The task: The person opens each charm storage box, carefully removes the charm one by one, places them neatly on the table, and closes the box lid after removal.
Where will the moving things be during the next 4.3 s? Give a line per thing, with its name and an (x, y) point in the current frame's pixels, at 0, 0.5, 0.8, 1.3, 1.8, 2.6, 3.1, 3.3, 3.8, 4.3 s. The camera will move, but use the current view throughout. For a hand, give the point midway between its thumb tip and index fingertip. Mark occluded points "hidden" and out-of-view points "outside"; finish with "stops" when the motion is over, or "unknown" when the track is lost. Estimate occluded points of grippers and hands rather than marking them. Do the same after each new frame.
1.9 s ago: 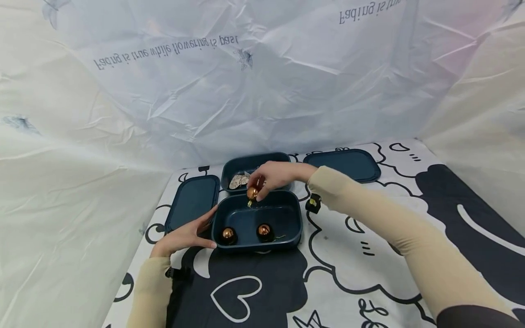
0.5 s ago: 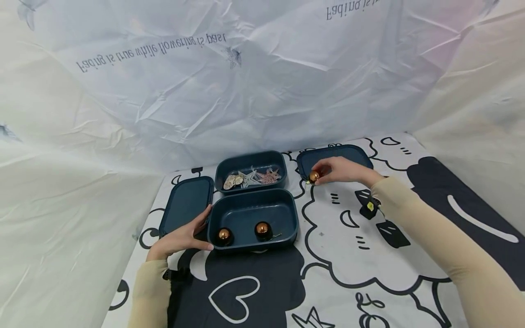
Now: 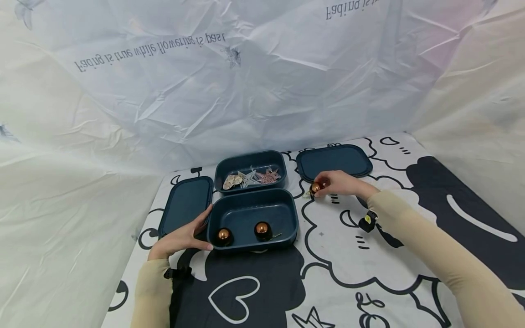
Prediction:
right hand: (317, 189) (315, 191) (316, 190) (315, 192) (315, 192) (313, 161) (290, 160) (277, 162) (243, 184) (227, 216)

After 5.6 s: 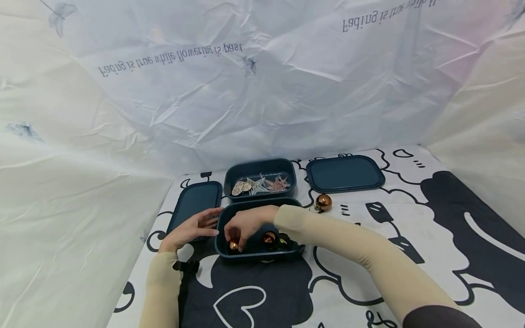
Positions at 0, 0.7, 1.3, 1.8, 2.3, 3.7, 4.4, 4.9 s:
copper ball ornament: (235, 244) (237, 229) (248, 196) (278, 171) (318, 156) (356, 194) (353, 197) (351, 198)
right hand: (234, 249) (238, 231) (250, 199) (281, 174) (322, 158) (358, 196) (355, 199) (353, 200)

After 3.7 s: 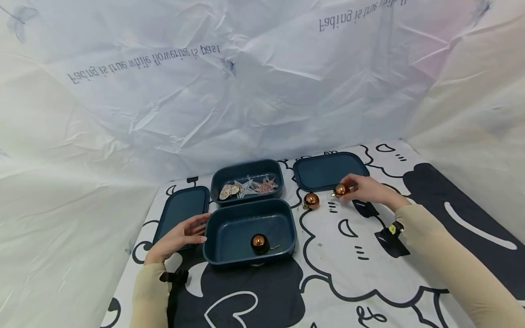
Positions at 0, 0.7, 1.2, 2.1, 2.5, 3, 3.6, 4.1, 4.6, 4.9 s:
right hand: (343, 193) (340, 196) (339, 196) (339, 197) (339, 197) (338, 197) (338, 197) (339, 188) (331, 180) (317, 174)

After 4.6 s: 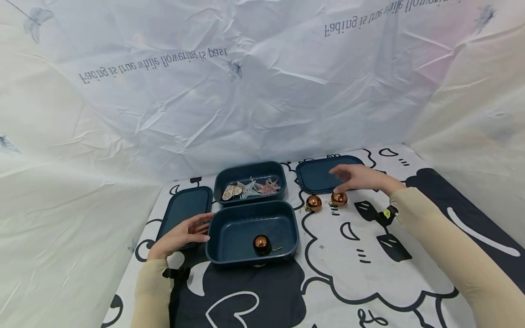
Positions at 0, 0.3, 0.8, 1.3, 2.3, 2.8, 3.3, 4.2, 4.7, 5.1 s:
copper ball ornament: (262, 244) (262, 244) (262, 244) (262, 244) (260, 244) (259, 244) (262, 217) (326, 157) (359, 165) (364, 184)
right hand: (334, 182) (320, 176) (284, 177) (256, 196) (253, 242) (256, 246) (260, 218) (328, 155) (363, 161) (368, 181)

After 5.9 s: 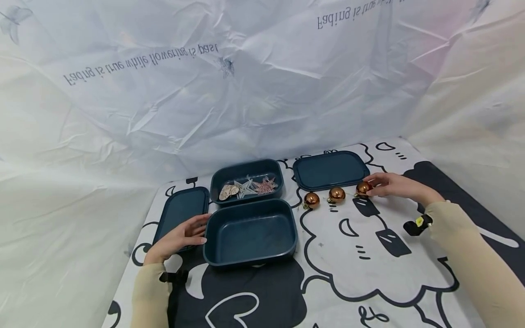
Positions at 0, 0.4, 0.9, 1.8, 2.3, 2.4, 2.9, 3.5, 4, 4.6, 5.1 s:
left hand: (208, 227) (208, 228) (208, 228) (208, 227) (208, 226) (208, 226) (207, 223) (203, 196) (212, 199) stops
right hand: (369, 188) (368, 187) (367, 187) (364, 187) (364, 186) (364, 186) (367, 179) (338, 145) (292, 137) (256, 144) (240, 161)

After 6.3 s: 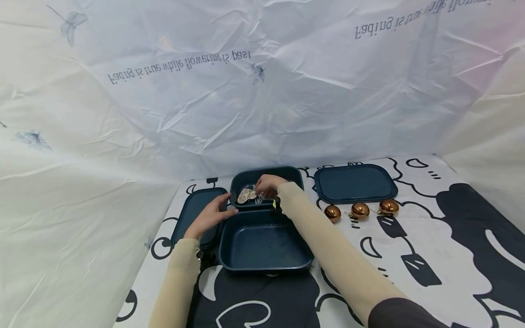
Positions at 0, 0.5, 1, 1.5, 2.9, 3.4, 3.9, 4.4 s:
cream wooden heart charm: (247, 195) (247, 195) (252, 190) (251, 188) (282, 154) (321, 156) (341, 195) (342, 228)
right hand: (255, 193) (257, 193) (255, 181) (255, 173) (294, 139) (338, 138) (354, 172) (343, 208)

